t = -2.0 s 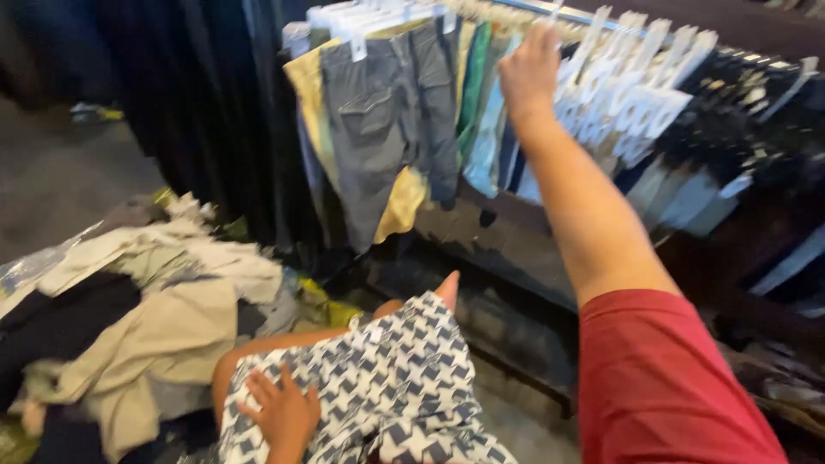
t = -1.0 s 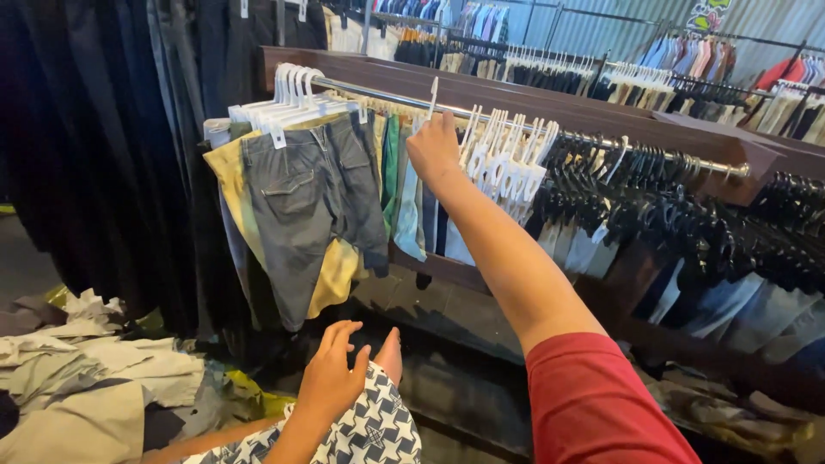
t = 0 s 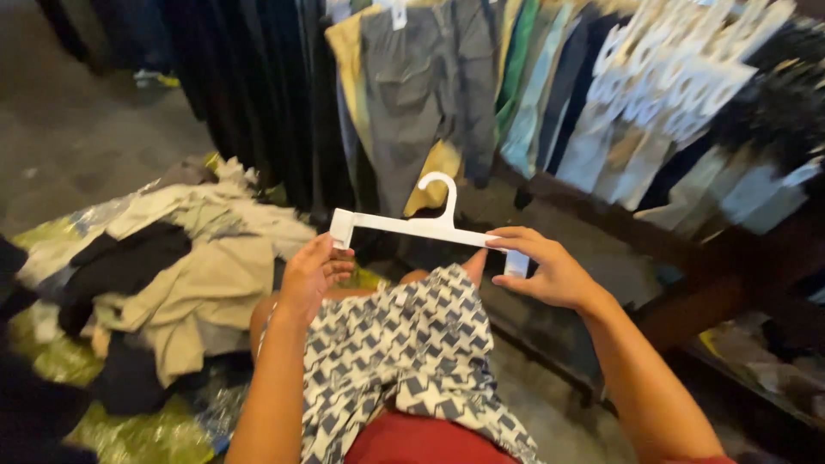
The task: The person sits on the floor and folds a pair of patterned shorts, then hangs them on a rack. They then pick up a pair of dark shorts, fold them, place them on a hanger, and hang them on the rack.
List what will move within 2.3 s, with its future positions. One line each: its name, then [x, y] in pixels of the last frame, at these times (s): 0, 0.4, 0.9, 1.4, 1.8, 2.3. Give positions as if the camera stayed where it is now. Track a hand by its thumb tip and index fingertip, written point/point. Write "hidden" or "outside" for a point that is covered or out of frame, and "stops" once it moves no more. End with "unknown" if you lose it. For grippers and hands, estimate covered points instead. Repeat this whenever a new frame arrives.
navy and white patterned shorts: [393, 354] [393, 354] [393, 354] [371, 352] [367, 354] [395, 353]
white plastic clip hanger: [436, 229] [395, 280] [404, 278] [404, 274] [404, 278] [339, 297]
left hand: [328, 241]/[336, 237] [349, 319]/[342, 301] [319, 327]/[298, 317] [304, 340]/[264, 330] [292, 340]/[274, 338] [385, 337]/[359, 334]
right hand: [495, 279]/[489, 244] [441, 307]/[434, 279] [435, 292]/[444, 281] [430, 305]/[442, 280] [430, 291]/[444, 276] [394, 327]/[407, 317]

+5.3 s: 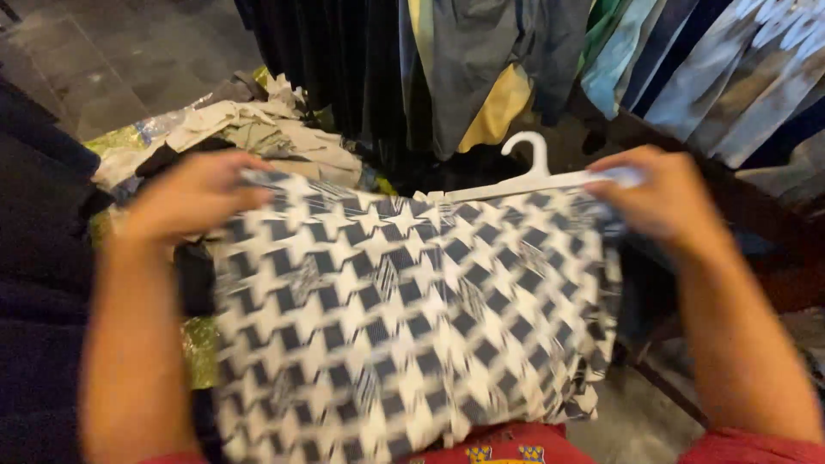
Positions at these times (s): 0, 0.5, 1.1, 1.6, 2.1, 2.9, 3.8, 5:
navy and white patterned shorts: [406, 309] [429, 301] [420, 312] [420, 312] [409, 303] [405, 306] [409, 304] [439, 329]
white plastic clip hanger: [531, 183] [527, 214] [501, 268] [479, 261] [459, 230] [438, 220] [438, 250] [424, 253]
left hand: [264, 190]/[264, 161] [321, 241]/[321, 235] [428, 276]/[430, 249] [405, 266]/[403, 269] [339, 247]/[306, 245] [355, 255]/[346, 248] [348, 247]/[343, 248] [503, 286]/[493, 275]
right hand: [596, 172]/[600, 154] [562, 220]/[570, 218] [430, 279]/[435, 248] [402, 264]/[405, 245] [392, 228]/[400, 222] [367, 235]/[375, 227] [366, 241]/[367, 238] [516, 278]/[522, 272]

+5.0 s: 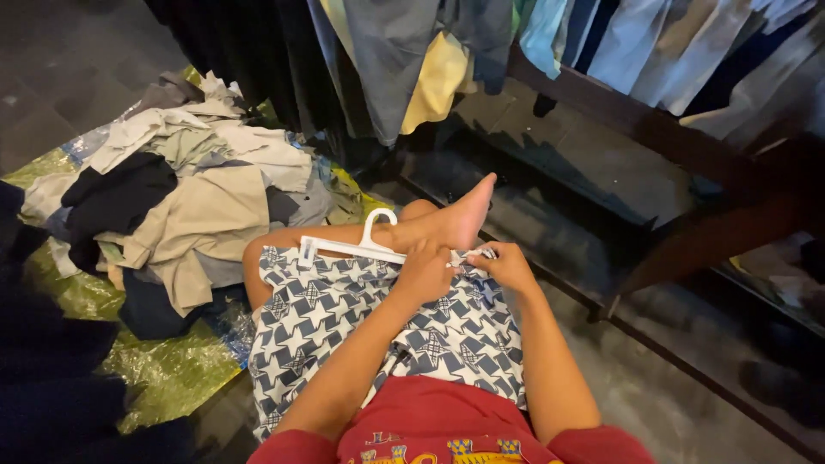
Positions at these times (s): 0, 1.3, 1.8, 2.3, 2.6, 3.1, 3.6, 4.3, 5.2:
navy and white patterned shorts: [393, 329] [394, 307] [384, 306] [381, 306] [370, 311] [352, 315] [356, 328] [379, 319] [377, 314]
white plastic clip hanger: [370, 251] [391, 233] [372, 219] [377, 222] [380, 223] [367, 232] [369, 251] [364, 238] [366, 237]
left hand: [456, 272]/[445, 262] [301, 258]/[293, 259] [265, 258]/[255, 265] [288, 251]/[264, 252] [294, 254]/[269, 257] [280, 254]/[266, 257] [259, 257]/[258, 264] [292, 255]/[262, 240] [275, 273]/[247, 268]
right hand: [468, 264]/[474, 256] [478, 234]/[478, 227] [465, 214]/[469, 210] [426, 216]/[429, 185] [300, 234]/[323, 230] [286, 245]/[306, 243] [319, 273]/[312, 262] [429, 250]/[454, 230] [425, 257]/[432, 240]

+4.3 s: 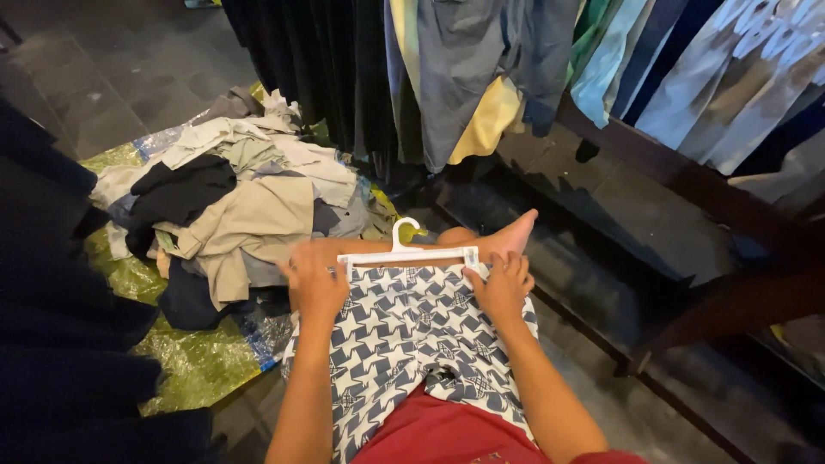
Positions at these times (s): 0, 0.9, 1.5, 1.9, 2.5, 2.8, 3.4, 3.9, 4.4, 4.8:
navy and white patterned shorts: [415, 333] [411, 327] [417, 328] [434, 355] [443, 346] [431, 352] [420, 358] [418, 358] [418, 351] [385, 338]
white plastic clip hanger: [407, 254] [408, 254] [448, 242] [486, 275] [473, 277] [480, 286] [458, 309] [404, 300] [410, 314] [392, 317]
left hand: [340, 261]/[316, 243] [321, 277]/[296, 269] [290, 311]/[287, 306] [337, 358]/[343, 364] [422, 334]/[387, 299] [382, 317]/[383, 301] [378, 303]/[384, 300] [384, 307]/[389, 309] [346, 305]/[351, 293] [286, 288]/[289, 272]
right hand: [467, 273]/[493, 257] [465, 278]/[474, 264] [462, 256]/[507, 220] [441, 341]/[423, 308] [435, 285]/[435, 307] [424, 290]/[424, 294] [405, 317]/[441, 313] [403, 316]/[402, 292] [403, 325]/[409, 282] [470, 349]/[476, 316]

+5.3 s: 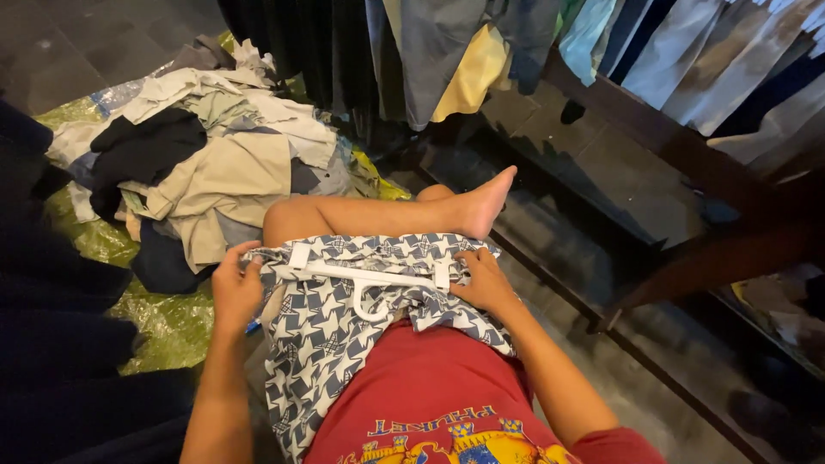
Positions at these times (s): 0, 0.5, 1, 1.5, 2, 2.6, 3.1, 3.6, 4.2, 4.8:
navy and white patterned shorts: [367, 299] [370, 297] [368, 300] [391, 291] [417, 295] [406, 314] [476, 228] outside [459, 58] outside
white plastic clip hanger: [369, 276] [362, 239] [360, 218] [415, 201] [450, 228] [478, 302] [571, 25] outside outside outside
left hand: [259, 263]/[260, 247] [202, 249]/[207, 233] [182, 235]/[187, 223] [184, 233]/[190, 233] [366, 286]/[374, 278] [487, 393]/[498, 398] [422, 226]/[381, 149] outside outside outside
right hand: [447, 287]/[456, 259] [469, 267]/[472, 268] [489, 258]/[509, 274] [595, 221]/[591, 224] [484, 291]/[479, 251] [463, 291]/[459, 284] [545, 68]/[516, 52] outside outside outside

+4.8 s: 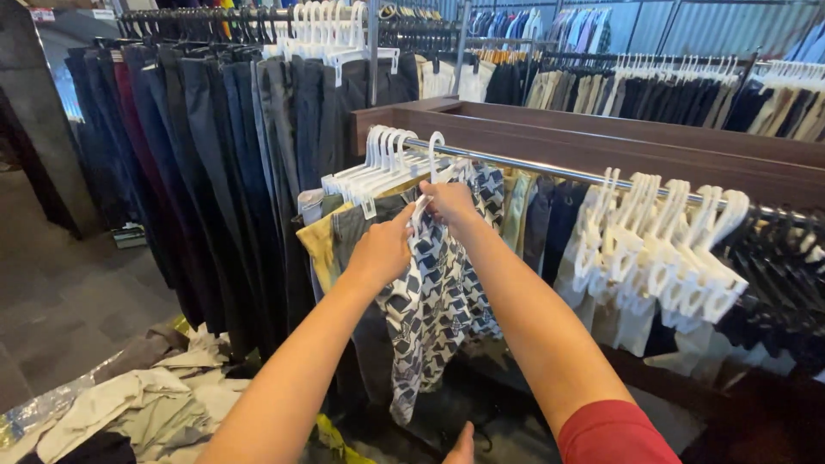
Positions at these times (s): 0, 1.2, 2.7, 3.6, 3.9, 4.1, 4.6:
navy and white patterned shorts: [436, 290] [421, 276] [361, 364] [361, 364] [361, 364] [361, 364] hidden
white plastic clip hanger: [436, 183] [413, 183] [393, 191] hidden hidden hidden hidden
black shorts: [71, 450] [71, 450] [71, 450] [71, 450] [71, 450] [71, 450] outside
left hand: [410, 234]/[417, 210] [381, 211]/[381, 193] outside outside outside outside [126, 457]/[129, 457]
right hand: [423, 184]/[426, 196] [406, 177]/[427, 168] outside/[292, 460] outside outside outside outside

